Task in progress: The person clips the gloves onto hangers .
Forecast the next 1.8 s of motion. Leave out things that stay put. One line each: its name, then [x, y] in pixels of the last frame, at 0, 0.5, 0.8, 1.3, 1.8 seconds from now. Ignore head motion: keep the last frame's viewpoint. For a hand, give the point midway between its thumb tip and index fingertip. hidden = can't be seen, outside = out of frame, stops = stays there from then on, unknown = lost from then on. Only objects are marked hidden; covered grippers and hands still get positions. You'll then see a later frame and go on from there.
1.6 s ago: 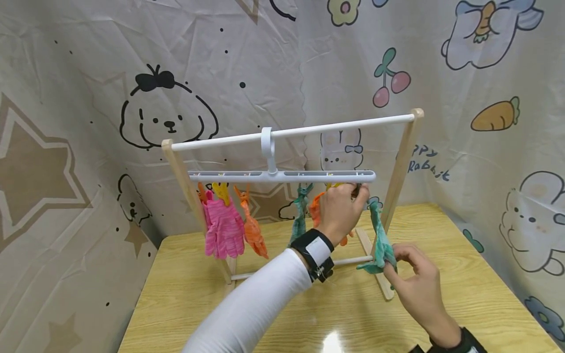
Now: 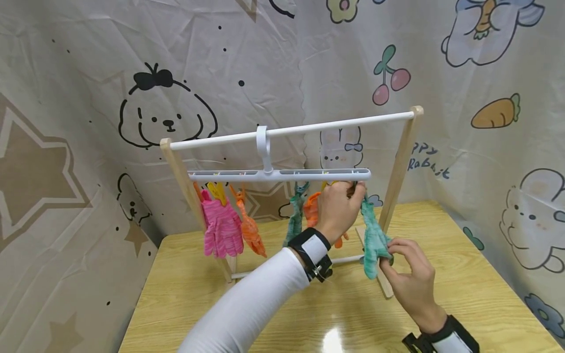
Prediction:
right hand: [376, 250] [373, 242] [370, 240] stops

